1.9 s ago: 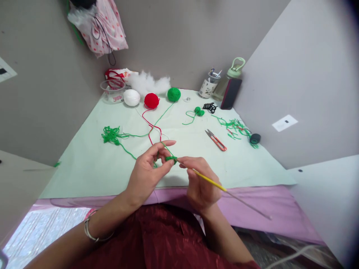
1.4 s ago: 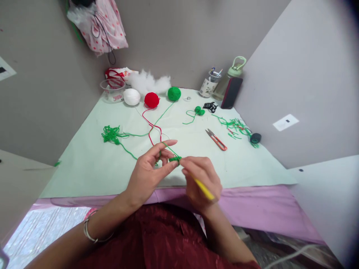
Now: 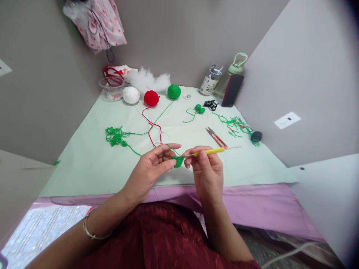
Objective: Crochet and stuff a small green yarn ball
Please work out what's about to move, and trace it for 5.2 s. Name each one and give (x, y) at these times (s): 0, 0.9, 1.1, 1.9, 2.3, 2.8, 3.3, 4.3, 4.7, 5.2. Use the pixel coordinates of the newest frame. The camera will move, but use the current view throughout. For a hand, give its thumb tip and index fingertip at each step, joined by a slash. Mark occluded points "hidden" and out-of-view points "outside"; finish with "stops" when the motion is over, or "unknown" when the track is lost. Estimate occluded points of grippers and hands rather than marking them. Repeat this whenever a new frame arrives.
yellow-handled crochet hook: (210, 152) (209, 183) (217, 160) (212, 166) (195, 189) (209, 154) (214, 155) (218, 155) (209, 191) (220, 160)
left hand: (178, 160)/(180, 147) (177, 157)/(180, 145) (179, 159)/(180, 145) (185, 162)/(185, 148) (184, 160)/(183, 143) (181, 158)/(179, 139) (176, 154)/(178, 142) (177, 161)/(180, 142) (182, 162)/(179, 141) (179, 160)/(181, 144)
right hand: (201, 150)/(191, 153) (189, 167)/(182, 162) (199, 157)/(191, 157) (190, 159)/(183, 157) (180, 166)/(175, 159) (197, 153)/(192, 152) (201, 152)/(195, 153) (204, 156)/(194, 158) (186, 171)/(178, 164) (205, 159)/(197, 159)

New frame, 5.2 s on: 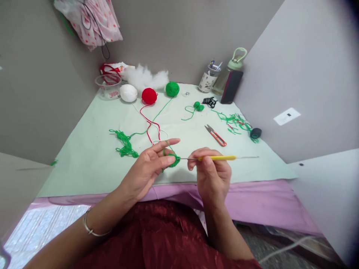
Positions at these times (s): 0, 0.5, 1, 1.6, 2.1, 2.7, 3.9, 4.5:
yellow-handled crochet hook: (219, 158) (215, 168) (213, 150) (196, 184) (193, 185) (211, 151) (220, 164) (218, 157)
right hand: (204, 156)/(195, 157) (191, 159)/(184, 155) (200, 150)/(191, 153) (183, 163)/(176, 157) (182, 164)/(175, 159) (199, 151)/(190, 153) (197, 158)/(191, 154) (201, 156)/(190, 156)

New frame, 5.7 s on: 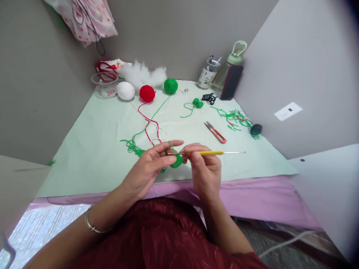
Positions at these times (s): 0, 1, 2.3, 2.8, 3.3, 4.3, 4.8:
yellow-handled crochet hook: (209, 153) (218, 165) (214, 148) (205, 179) (205, 171) (221, 147) (237, 146)
small green crocheted piece: (177, 161) (171, 156) (177, 163) (177, 161) (177, 161) (207, 159) (310, 162)
loose tangle of green working yarn: (134, 147) (134, 147) (134, 147) (134, 147) (134, 147) (161, 167) (97, 128)
left hand: (177, 155)/(180, 141) (175, 153)/(179, 143) (181, 162)/(183, 144) (178, 156)/(182, 145) (181, 157)/(180, 141) (168, 150)/(166, 155) (86, 95)/(88, 98)
right hand: (193, 151)/(186, 152) (195, 158)/(185, 154) (204, 148)/(193, 154) (187, 163)/(180, 157) (184, 160)/(177, 154) (222, 144)/(213, 147) (295, 159)/(288, 161)

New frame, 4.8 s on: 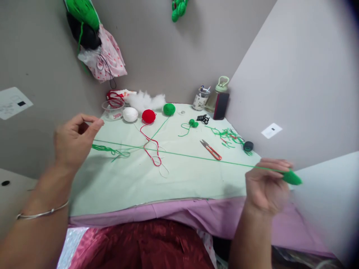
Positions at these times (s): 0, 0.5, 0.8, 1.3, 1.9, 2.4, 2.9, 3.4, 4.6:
yellow-handled crochet hook: (224, 164) (236, 164) (216, 185) (219, 175) (213, 168) (223, 185) (219, 173) (218, 181) (212, 170)
small green crocheted piece: (292, 178) (226, 172) (196, 206) (194, 181) (184, 179) (179, 174) stops
loose tangle of green working yarn: (104, 149) (95, 150) stops
left hand: (101, 123)/(101, 125) (170, 161)/(172, 145) (174, 152)/(201, 159) (179, 169)/(189, 154) (186, 178)/(188, 157) (182, 176)/(183, 159) (180, 169)/(183, 156) (180, 166)/(184, 158) (178, 169)/(178, 154)
right hand: (278, 175)/(276, 177) (235, 161)/(228, 162) (207, 190)/(198, 196) (209, 172)/(201, 174) (205, 167)/(197, 171) (203, 179)/(195, 174) (204, 171)/(197, 171) (197, 173)/(191, 168) (199, 169)/(190, 169)

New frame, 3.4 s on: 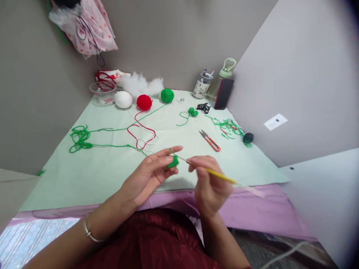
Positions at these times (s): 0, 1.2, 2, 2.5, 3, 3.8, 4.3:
yellow-handled crochet hook: (220, 176) (214, 163) (196, 188) (210, 162) (211, 180) (193, 191) (209, 159)
small green crocheted piece: (172, 162) (173, 164) (171, 161) (176, 166) (170, 164) (172, 168) (178, 167)
left hand: (178, 158)/(182, 149) (175, 161)/(176, 144) (179, 163)/(178, 145) (177, 162)/(181, 151) (175, 166)/(178, 151) (178, 160)/(180, 147) (177, 167)/(181, 152)
right hand: (196, 166)/(190, 160) (198, 161)/(189, 161) (180, 170)/(174, 165) (192, 159)/(184, 158) (187, 171)/(179, 164) (182, 170)/(176, 164) (198, 158)/(190, 159)

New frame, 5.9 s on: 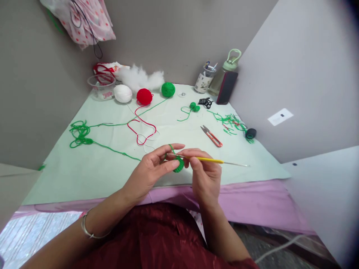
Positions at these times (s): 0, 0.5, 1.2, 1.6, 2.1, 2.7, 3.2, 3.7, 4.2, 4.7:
yellow-handled crochet hook: (209, 160) (219, 160) (210, 164) (221, 160) (213, 153) (219, 175) (194, 190) (212, 155) (213, 177) (211, 163)
small green crocheted piece: (178, 164) (173, 160) (176, 162) (170, 157) (175, 164) (172, 160) (173, 167) (177, 162) (172, 160) (178, 165)
left hand: (180, 161)/(183, 147) (177, 162)/(179, 147) (181, 161)/(182, 146) (173, 152)/(178, 144) (178, 164)/(181, 147) (176, 157)/(180, 146) (180, 159)/(184, 147) (178, 159)/(181, 147) (179, 160)/(178, 146) (181, 160)/(183, 147)
right hand: (192, 157)/(184, 155) (201, 158)/(190, 157) (190, 158)/(182, 156) (201, 157)/(192, 155) (203, 153)/(193, 155) (195, 166)/(187, 160) (182, 168)/(177, 162) (199, 153)/(191, 154) (189, 169)/(181, 160) (194, 157)/(186, 156)

